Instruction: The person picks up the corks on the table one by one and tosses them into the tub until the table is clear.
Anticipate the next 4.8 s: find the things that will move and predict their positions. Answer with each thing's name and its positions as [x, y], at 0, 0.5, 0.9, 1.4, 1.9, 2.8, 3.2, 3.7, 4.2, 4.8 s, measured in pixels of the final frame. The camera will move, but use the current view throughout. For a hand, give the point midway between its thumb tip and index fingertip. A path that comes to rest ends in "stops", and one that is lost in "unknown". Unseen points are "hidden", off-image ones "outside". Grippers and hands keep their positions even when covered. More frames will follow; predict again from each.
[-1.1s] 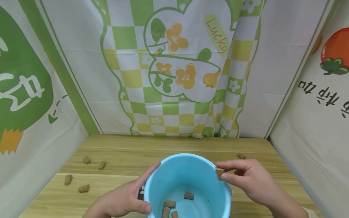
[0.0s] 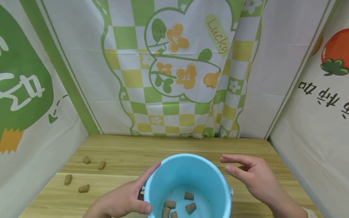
right hand: [217, 160] [241, 141] [246, 155] [249, 161] [244, 156] [237, 152] [236, 153] [235, 154] [236, 152] [240, 152]

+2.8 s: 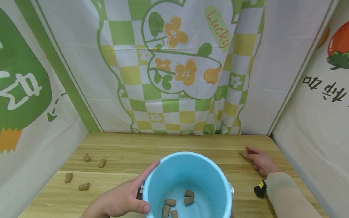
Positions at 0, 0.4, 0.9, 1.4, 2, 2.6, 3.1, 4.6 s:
brown cork: [243, 154] [242, 154] [241, 153] [242, 153] [246, 153] [255, 150] [244, 138] [204, 187]
right hand: [239, 150] [237, 151] [236, 151] [238, 150] [242, 150] [250, 148] [241, 136] [204, 187]

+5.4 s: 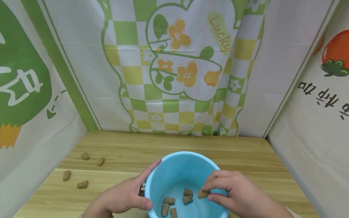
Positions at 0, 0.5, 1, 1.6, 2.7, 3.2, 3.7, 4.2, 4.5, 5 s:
brown cork: [203, 194] [191, 207] stops
right hand: [200, 194] [196, 189] [196, 189] [202, 180] [207, 169] [212, 178] [214, 181] stops

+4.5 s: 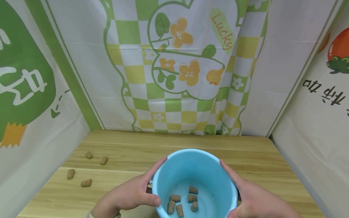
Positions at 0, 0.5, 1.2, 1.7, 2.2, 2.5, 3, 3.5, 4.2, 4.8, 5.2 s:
brown cork: [86, 183] [86, 183] [86, 183] [86, 183] [86, 183] [86, 183] [86, 183] [91, 181] [92, 181] [98, 176] [102, 170]
left hand: [160, 174] [154, 171] [109, 145] [93, 150] [85, 165] [86, 173] [86, 177] [90, 178] [91, 178] [97, 174] [101, 169]

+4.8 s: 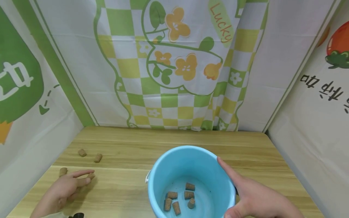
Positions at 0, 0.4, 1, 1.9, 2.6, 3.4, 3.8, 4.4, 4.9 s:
brown cork: [91, 176] [95, 171] [107, 159] [136, 146] [165, 151] [173, 162] hidden hidden hidden
left hand: [90, 173] [95, 168] [107, 155] [136, 144] [163, 149] [171, 151] [164, 148] [146, 148] [114, 140]

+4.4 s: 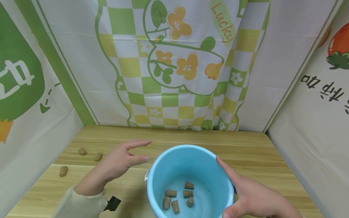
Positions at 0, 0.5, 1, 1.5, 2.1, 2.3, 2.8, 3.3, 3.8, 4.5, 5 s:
brown cork: [63, 171] [63, 171] [63, 171] [63, 171] [63, 171] [63, 171] [65, 169] [69, 171] [73, 173] [84, 171] [96, 162]
left hand: [147, 148] [115, 139] [80, 141] [56, 150] [55, 166] [56, 168] [62, 167] [64, 169] [71, 168] [83, 168] [94, 159]

